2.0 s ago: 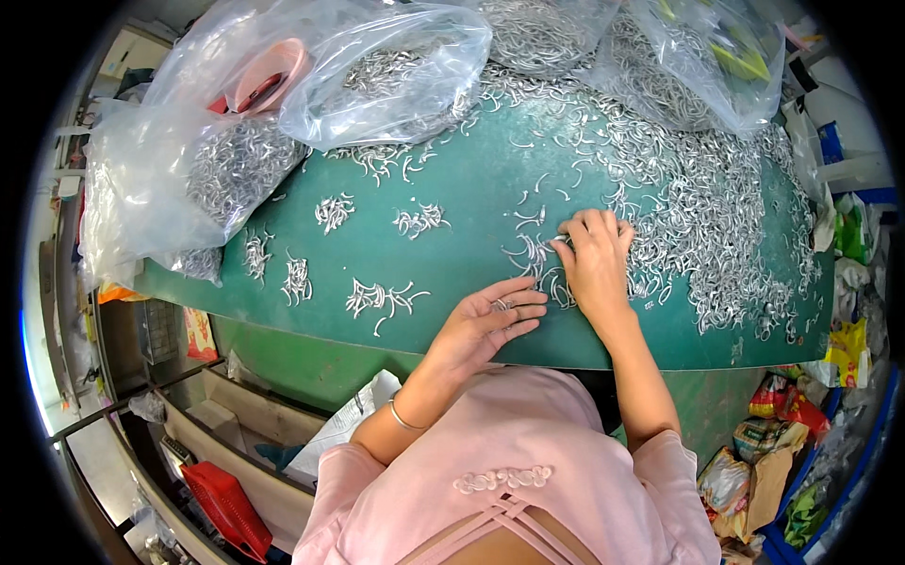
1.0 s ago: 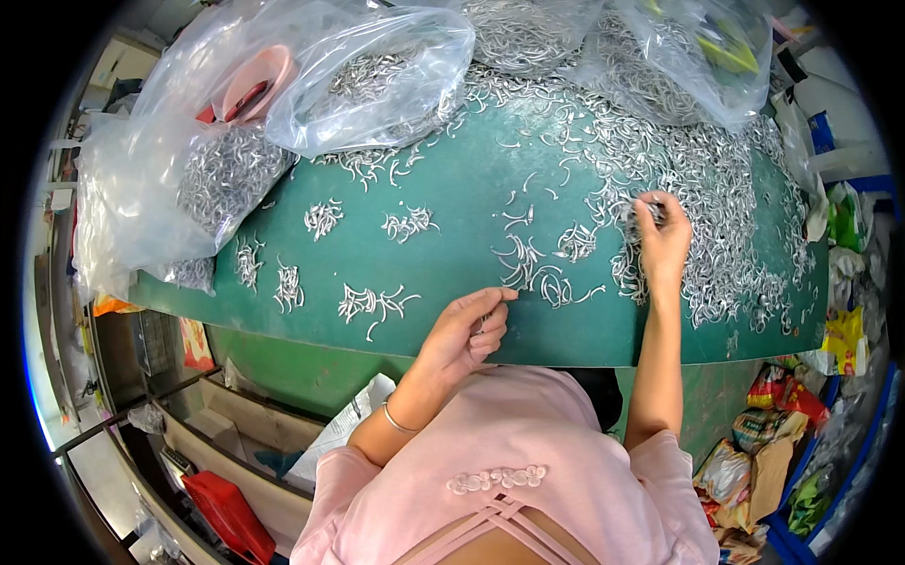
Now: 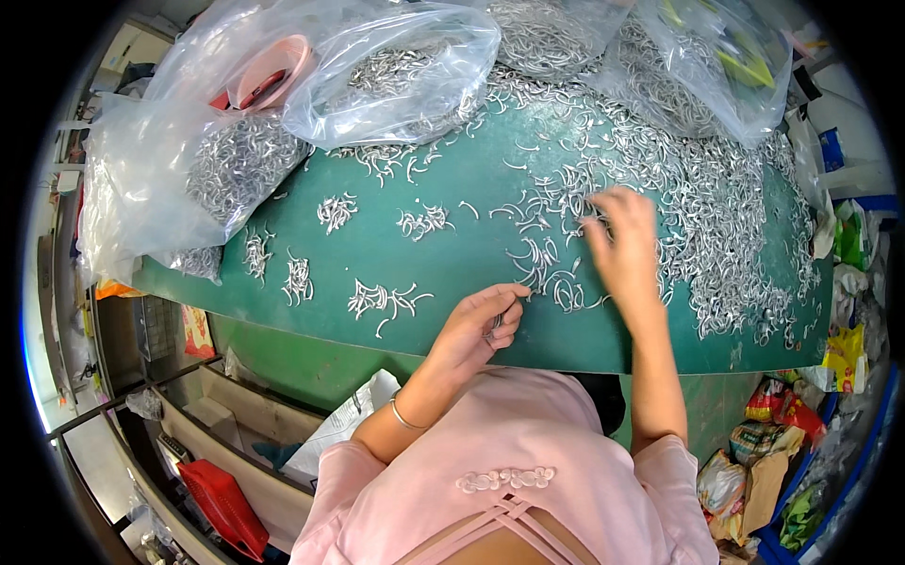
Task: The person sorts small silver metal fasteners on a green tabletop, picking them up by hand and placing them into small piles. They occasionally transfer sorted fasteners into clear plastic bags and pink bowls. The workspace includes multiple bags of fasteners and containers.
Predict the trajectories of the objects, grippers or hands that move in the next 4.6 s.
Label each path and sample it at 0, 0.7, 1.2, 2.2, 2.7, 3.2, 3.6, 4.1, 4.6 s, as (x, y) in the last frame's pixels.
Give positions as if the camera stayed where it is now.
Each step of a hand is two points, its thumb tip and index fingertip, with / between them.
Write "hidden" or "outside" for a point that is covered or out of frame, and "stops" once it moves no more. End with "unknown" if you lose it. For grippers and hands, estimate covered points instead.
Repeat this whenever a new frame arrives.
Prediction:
handful of curved silver fasteners: (493, 325) (499, 320) (510, 321) (515, 324) (514, 326) (508, 327) (513, 324) (504, 326) (514, 324)
left hand: (509, 293)/(527, 292) (509, 292)/(528, 292) (515, 292)/(537, 290) (526, 297)/(550, 290) (524, 300)/(546, 297) (518, 297)/(537, 298) (525, 297)/(542, 290) stops
right hand: (589, 223)/(595, 200) (645, 234)/(643, 223) (645, 218)/(646, 214) (642, 241)/(647, 239) (597, 249)/(618, 210) (579, 251)/(588, 218) (548, 246)/(558, 206) (614, 231)/(613, 218) (593, 231)/(588, 222)

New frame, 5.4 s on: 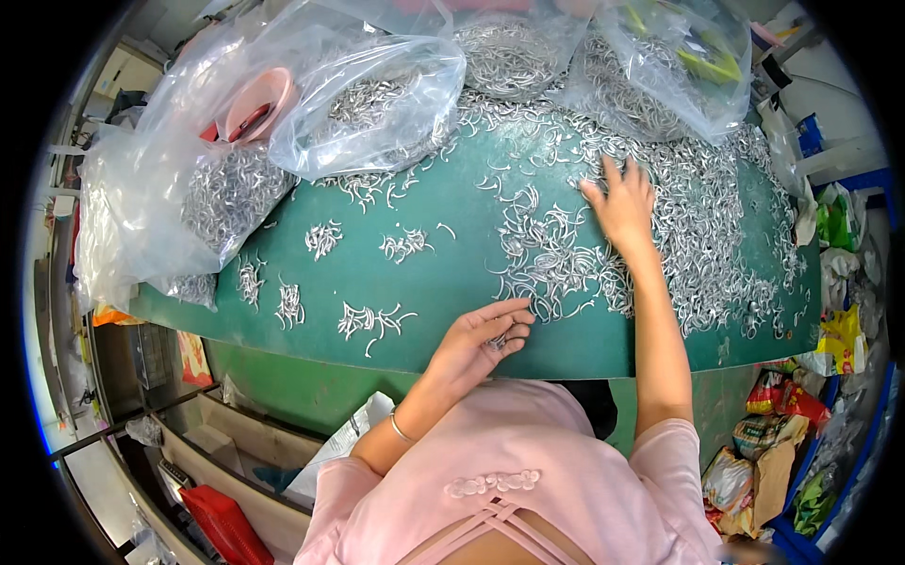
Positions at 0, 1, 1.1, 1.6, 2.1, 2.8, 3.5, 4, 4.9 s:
handful of curved silver fasteners: (499, 340) (492, 337) (490, 339) (493, 340) (498, 337) (482, 340) (477, 342) (475, 342) (483, 340)
left hand: (506, 317)/(524, 301) (498, 316)/(517, 301) (498, 319)/(516, 302) (506, 328)/(519, 303) (508, 325)/(524, 302) (499, 310)/(517, 308) stops
right hand: (579, 187)/(604, 158) (554, 247)/(562, 235) (567, 252)/(573, 243) (558, 223)/(568, 224) (596, 241)/(599, 238) (565, 300)/(568, 271) (610, 227)/(613, 215) (644, 244)/(643, 222) (563, 250)/(564, 238)

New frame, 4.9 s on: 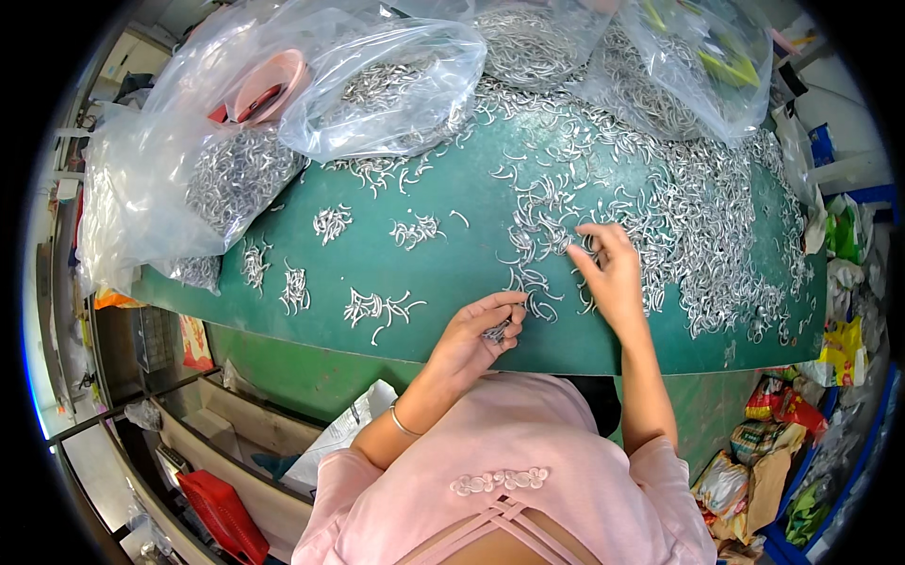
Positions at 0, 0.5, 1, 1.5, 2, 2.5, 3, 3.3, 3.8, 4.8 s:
right hand: (581, 243)/(583, 231) (605, 227)/(594, 231) (576, 239)/(581, 236) (581, 250)/(591, 243) (578, 241)/(590, 232) (542, 248)/(550, 242) (542, 234)/(552, 230) (550, 238)/(560, 239) (530, 223)/(529, 216) (535, 244)/(525, 225)

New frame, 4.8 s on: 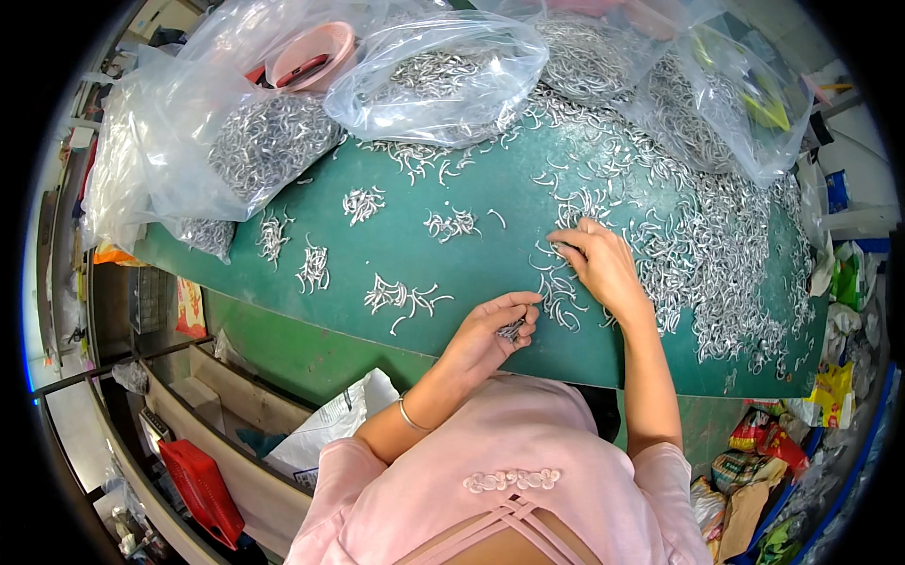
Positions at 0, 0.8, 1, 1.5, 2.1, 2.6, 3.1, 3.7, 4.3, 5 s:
handful of curved silver fasteners: (511, 329) (505, 328) (507, 329) (508, 332) (429, 348) (434, 346) (432, 345) (431, 345) (426, 312) (392, 308)
small bunch of silver fasteners: hidden (620, 253) (609, 250) (584, 258) (466, 252) (442, 246) (422, 240) (388, 235) hidden hidden
left hand: (523, 307)/(541, 298) (518, 306)/(534, 298) (519, 306)/(536, 298) (519, 309)/(535, 300) (428, 325)/(445, 312) (434, 324)/(451, 310) unknown
right hand: (565, 253)/(558, 233) (622, 236)/(608, 225) (634, 228)/(605, 215) (587, 227)/(563, 221) (473, 232)/(452, 230) (503, 280)/(509, 272) (408, 229)/(412, 224) (402, 250)/(390, 238) (518, 262)/(503, 250) (511, 289)/(499, 277)

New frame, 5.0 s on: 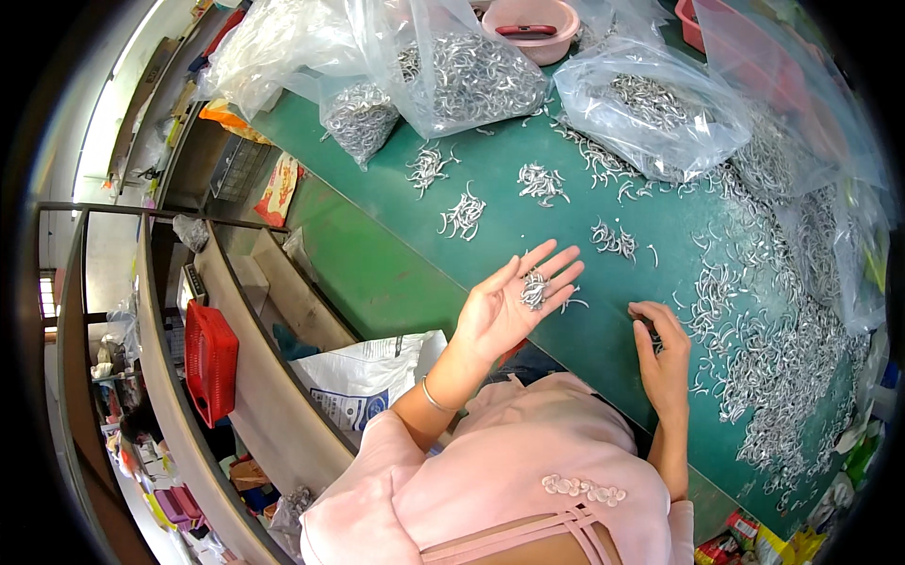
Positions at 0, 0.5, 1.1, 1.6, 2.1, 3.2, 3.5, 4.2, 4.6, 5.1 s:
handful of curved silver fasteners: (533, 290) (406, 191) hidden hidden hidden hidden hidden hidden hidden hidden
few curved silver fasteners: hidden hidden hidden hidden hidden hidden (698, 374) (716, 355) (708, 365) (701, 349)
left hand: (524, 259)/(553, 242) (395, 172)/(400, 156) (547, 256)/(555, 239) (657, 351)/(687, 311) (669, 349)/(694, 331) (656, 371)/(670, 364) (653, 372)/(668, 362) (652, 365)/(660, 357) (662, 334)/(670, 318) (655, 329)/(665, 318)
right hand: (640, 323)/(635, 308) (641, 334)/(636, 319) (653, 370)/(678, 334) (707, 358)/(742, 343) (688, 400)/(702, 388) (696, 386)/(705, 374) (704, 385)/(712, 373) (713, 356)/(718, 347) (698, 354)/(698, 346) (685, 354)/(693, 343)

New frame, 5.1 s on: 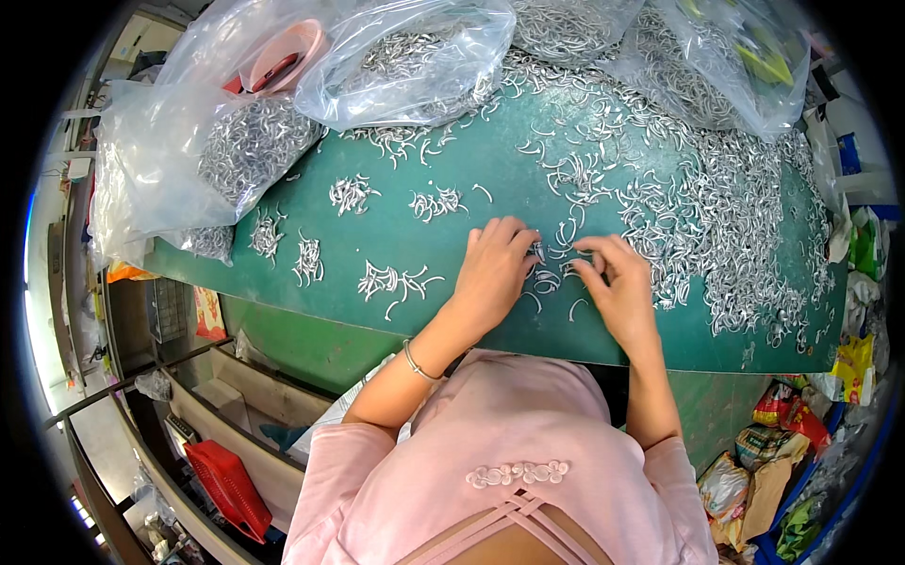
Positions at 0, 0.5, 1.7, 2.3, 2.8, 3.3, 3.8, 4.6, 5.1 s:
few curved silver fasteners: (594, 250) (570, 240) (487, 188) (487, 188) (487, 188) (487, 188) hidden hidden hidden
curved silver fastener: hidden hidden hidden (552, 286) (553, 275) (534, 265) (517, 276) (469, 284) (355, 259)
left hand: (533, 257)/(536, 242) (536, 276)/(540, 263) (533, 287)/(535, 269) (543, 292)/(543, 285) (542, 279)/(547, 266) (524, 272)/(525, 255) (507, 282)/(511, 266) (459, 290)/(462, 277) (353, 269)/(351, 255)
right hand: (578, 264)/(580, 250) (560, 244)/(555, 235) (565, 270)/(569, 263) (607, 256)/(599, 246) (585, 269)/(586, 258) (570, 255)/(580, 256) (487, 205)/(480, 187) (476, 241)/(475, 227) (464, 237)/(462, 229)

